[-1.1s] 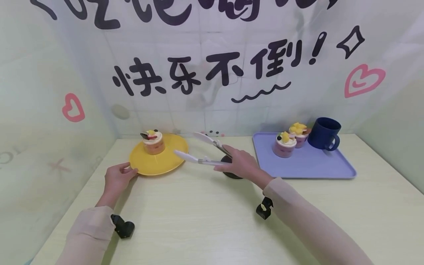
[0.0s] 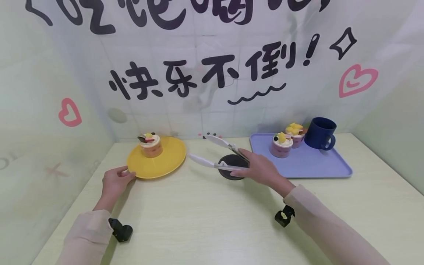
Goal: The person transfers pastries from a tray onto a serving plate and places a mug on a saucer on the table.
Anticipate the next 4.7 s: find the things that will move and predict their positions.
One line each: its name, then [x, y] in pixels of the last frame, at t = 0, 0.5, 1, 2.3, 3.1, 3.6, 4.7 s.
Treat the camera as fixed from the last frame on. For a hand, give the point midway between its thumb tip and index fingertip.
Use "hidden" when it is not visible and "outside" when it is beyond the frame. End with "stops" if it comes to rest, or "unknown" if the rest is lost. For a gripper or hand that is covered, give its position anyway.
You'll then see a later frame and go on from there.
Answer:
metal tongs with white tips: [223, 157] [231, 158] [240, 159] [276, 167] [297, 171] [306, 173] [320, 174]
right hand: [228, 161] [236, 162] [245, 163] [278, 171] [300, 175] [308, 179] [324, 181]

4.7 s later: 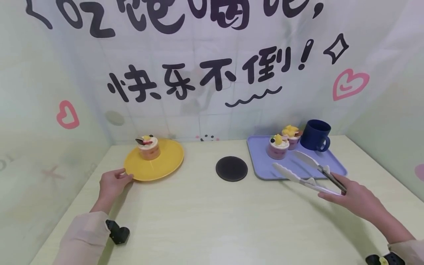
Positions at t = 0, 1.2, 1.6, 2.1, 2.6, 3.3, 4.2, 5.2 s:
metal tongs with white tips: [315, 175] [304, 166] [299, 164] [297, 162] [295, 161] [295, 161] [296, 160] [298, 157]
pink cupcake with cream, yellow fruit and blueberry: [278, 147] [278, 147] [278, 147] [278, 147] [278, 147] [280, 146] [282, 144] [282, 139]
right hand: [319, 182] [306, 171] [301, 169] [298, 167] [295, 166] [295, 167] [296, 165] [298, 161]

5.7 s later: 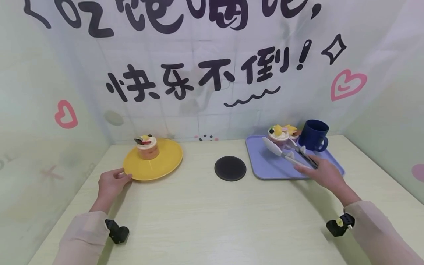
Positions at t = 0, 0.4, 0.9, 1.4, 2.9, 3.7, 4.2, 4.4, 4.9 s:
metal tongs with white tips: [295, 155] [290, 153] [284, 153] [278, 152] [258, 153] [248, 150] [241, 150] [235, 150] [226, 150]
pink cupcake with cream, yellow fruit and blueberry: [278, 137] [272, 136] [267, 135] [261, 135] [240, 136] [230, 134] [223, 133] [218, 133] [207, 135]
right hand: [294, 160] [290, 158] [284, 159] [277, 159] [257, 158] [248, 155] [241, 154] [237, 154] [226, 156]

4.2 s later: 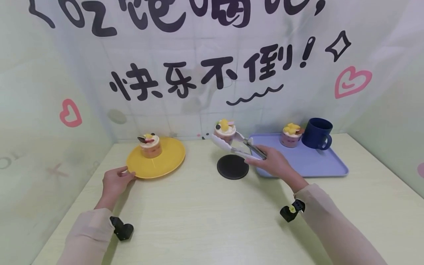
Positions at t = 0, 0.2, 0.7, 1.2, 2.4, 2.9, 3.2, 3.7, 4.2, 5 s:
metal tongs with white tips: [243, 148] [238, 148] [228, 148] [220, 149] [200, 150] [194, 152] [190, 155] [184, 158] [177, 163] [167, 166]
pink cupcake with cream, yellow fruit and blueberry: [225, 132] [220, 132] [210, 134] [202, 135] [182, 138] [176, 140] [172, 143] [166, 148] [157, 153] [147, 158]
right hand: [243, 152] [239, 153] [229, 154] [221, 155] [203, 156] [197, 158] [193, 160] [187, 164] [178, 168] [169, 170]

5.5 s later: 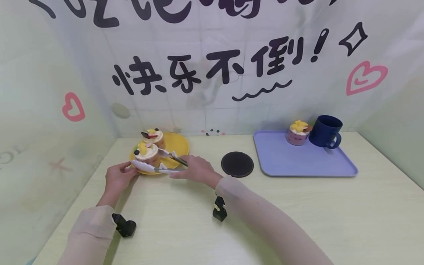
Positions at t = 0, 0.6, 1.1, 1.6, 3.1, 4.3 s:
metal tongs with white tips: [166, 163] [166, 163] [166, 163] [168, 164] [187, 163] [208, 156]
right hand: [168, 167] [168, 166] [169, 167] [171, 168] [189, 168] [212, 161]

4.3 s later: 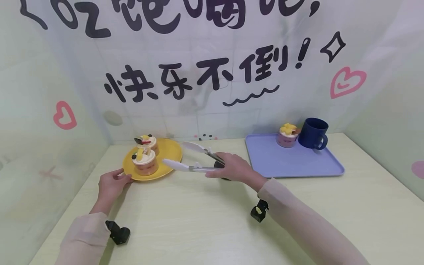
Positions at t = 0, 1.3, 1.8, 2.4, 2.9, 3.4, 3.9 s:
metal tongs with white tips: [201, 160] [230, 159] [242, 158] [256, 159] [267, 158] [275, 158] [290, 160]
right hand: [204, 165] [232, 164] [244, 164] [258, 164] [269, 163] [278, 163] [293, 165]

